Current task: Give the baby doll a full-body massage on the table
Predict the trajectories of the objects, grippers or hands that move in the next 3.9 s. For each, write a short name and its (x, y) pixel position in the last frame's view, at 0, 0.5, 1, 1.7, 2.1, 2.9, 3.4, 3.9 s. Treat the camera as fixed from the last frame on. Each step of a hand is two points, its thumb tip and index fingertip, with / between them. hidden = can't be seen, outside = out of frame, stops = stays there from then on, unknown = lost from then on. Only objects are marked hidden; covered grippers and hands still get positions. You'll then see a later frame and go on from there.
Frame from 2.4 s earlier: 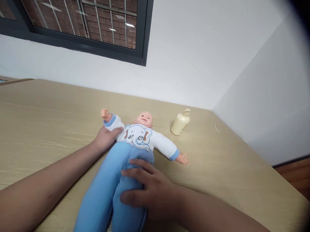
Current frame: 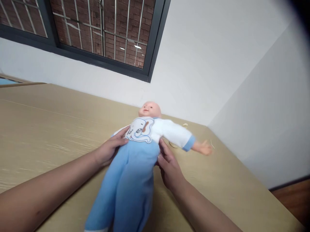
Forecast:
baby doll in blue overalls: (137, 151) (131, 156) (123, 162) (136, 159) (135, 159) (135, 162) stops

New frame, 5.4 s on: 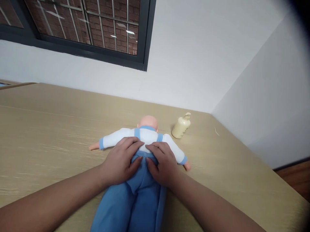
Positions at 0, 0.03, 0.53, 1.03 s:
left hand: (140, 155)/(145, 144) (140, 155)/(146, 144) (141, 150)/(144, 143) (143, 148)/(146, 143)
right hand: (149, 159)/(146, 146) (149, 158)/(146, 146) (151, 152)/(150, 142) (150, 153)/(148, 143)

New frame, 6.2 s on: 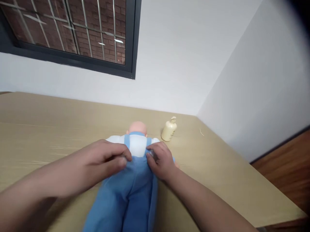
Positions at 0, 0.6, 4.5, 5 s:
right hand: (148, 154)/(146, 149) (147, 149)/(152, 140) (131, 189)/(129, 184) (134, 185)/(129, 181)

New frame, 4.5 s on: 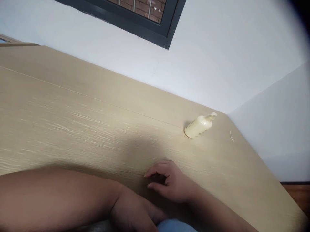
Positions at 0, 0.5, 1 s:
right hand: (150, 187)/(147, 179) (153, 181)/(147, 174) (153, 179)/(148, 173)

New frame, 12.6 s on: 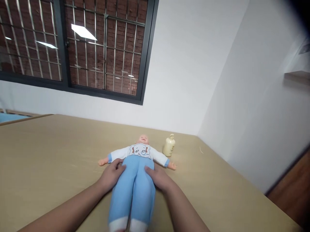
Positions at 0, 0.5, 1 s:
left hand: (126, 164)/(125, 166) (138, 132)/(138, 131) (142, 140)/(141, 138)
right hand: (147, 166)/(145, 162) (150, 135)/(153, 135) unknown

